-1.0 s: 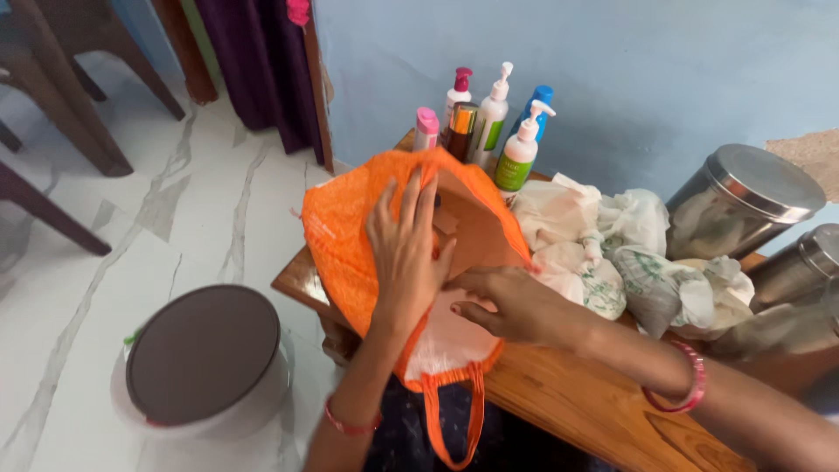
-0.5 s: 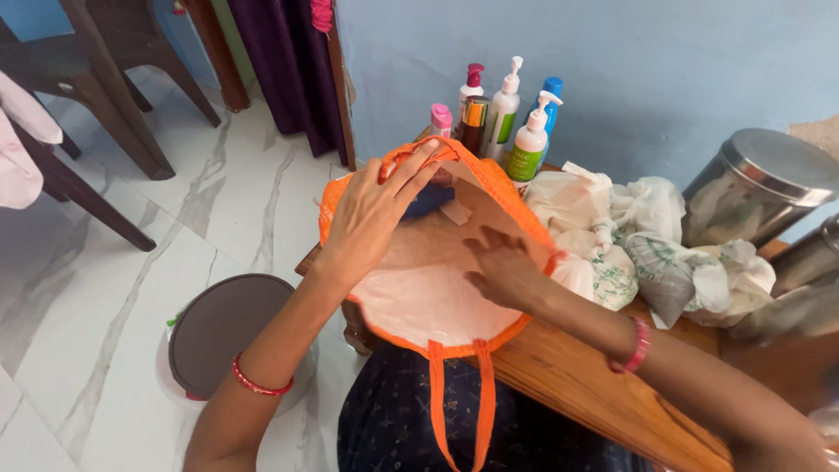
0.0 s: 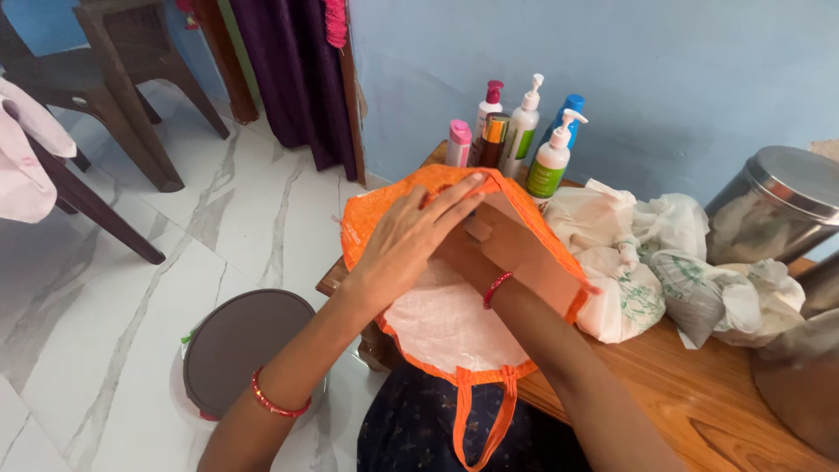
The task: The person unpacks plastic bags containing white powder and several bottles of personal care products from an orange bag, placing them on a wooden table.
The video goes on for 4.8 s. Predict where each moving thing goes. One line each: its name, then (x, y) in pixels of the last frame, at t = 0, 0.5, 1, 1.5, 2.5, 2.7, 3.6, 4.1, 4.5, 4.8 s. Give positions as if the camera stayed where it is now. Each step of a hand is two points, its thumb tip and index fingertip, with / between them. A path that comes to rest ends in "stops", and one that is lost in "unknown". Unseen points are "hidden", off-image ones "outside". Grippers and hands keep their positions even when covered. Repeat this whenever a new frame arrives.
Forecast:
orange tote bag: (459, 269) (453, 278) (411, 277) (409, 287) (407, 252) (402, 238) (446, 265) (446, 251) (459, 261) (456, 265)
dark blue oil bottle: (479, 223) (487, 226) (475, 294) (592, 221) (506, 165) stops
white and pink lotion bottle with maroon pump: hidden hidden (430, 263) (425, 257) (413, 240) (426, 237) (465, 225) (622, 203) (547, 190) (535, 190)
left hand: (418, 231)/(477, 186) (422, 227)/(465, 179) (390, 202)/(406, 169) (408, 241)/(414, 220) (363, 188)/(399, 131) (397, 142)/(438, 84) (426, 229)/(481, 182) (418, 180)/(450, 131) (411, 203)/(456, 162) (416, 205)/(458, 163)
right hand: (418, 240)/(424, 213) (450, 198)/(460, 182) (508, 318)/(480, 262) (611, 247)/(591, 200) (482, 157)/(481, 142) (464, 221)/(459, 208) (427, 243)/(416, 212) (593, 248)/(616, 190) (526, 214)/(555, 179) (520, 221)/(546, 192)

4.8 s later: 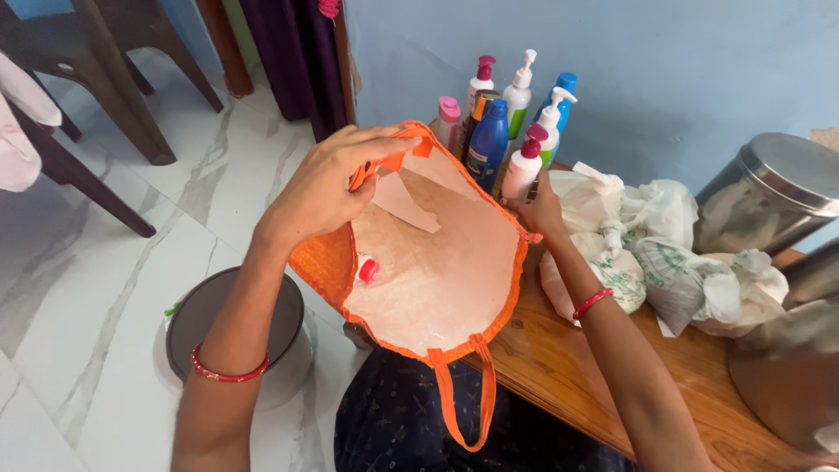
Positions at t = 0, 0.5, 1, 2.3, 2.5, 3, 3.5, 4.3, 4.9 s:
orange tote bag: (413, 243) (408, 252) (410, 257) (408, 251) (396, 243) (379, 238) (322, 221) (267, 173) (257, 241)
red and white bottle with red cap: (366, 270) (366, 270) (372, 256) (544, 213) (534, 208) stops
folded paper receipt: (404, 202) (404, 202) (404, 202) (404, 202) (404, 202) (404, 202) (322, 188) (346, 189) (461, 234)
left hand: (374, 179)/(416, 136) (374, 186)/(428, 154) (363, 199)/(415, 164) (376, 174)/(416, 128) (377, 169)/(413, 121) (345, 169)/(376, 110) (261, 164)/(278, 103) (235, 108)/(223, 44) (357, 174)/(356, 169)
right hand: (503, 203)/(532, 174) (463, 277)/(451, 248) (366, 266)/(362, 236) (538, 212)/(561, 175) (551, 193)/(588, 153) (402, 255)/(394, 235) (368, 238)/(370, 220) (435, 210)/(426, 207) (513, 257)/(505, 249)

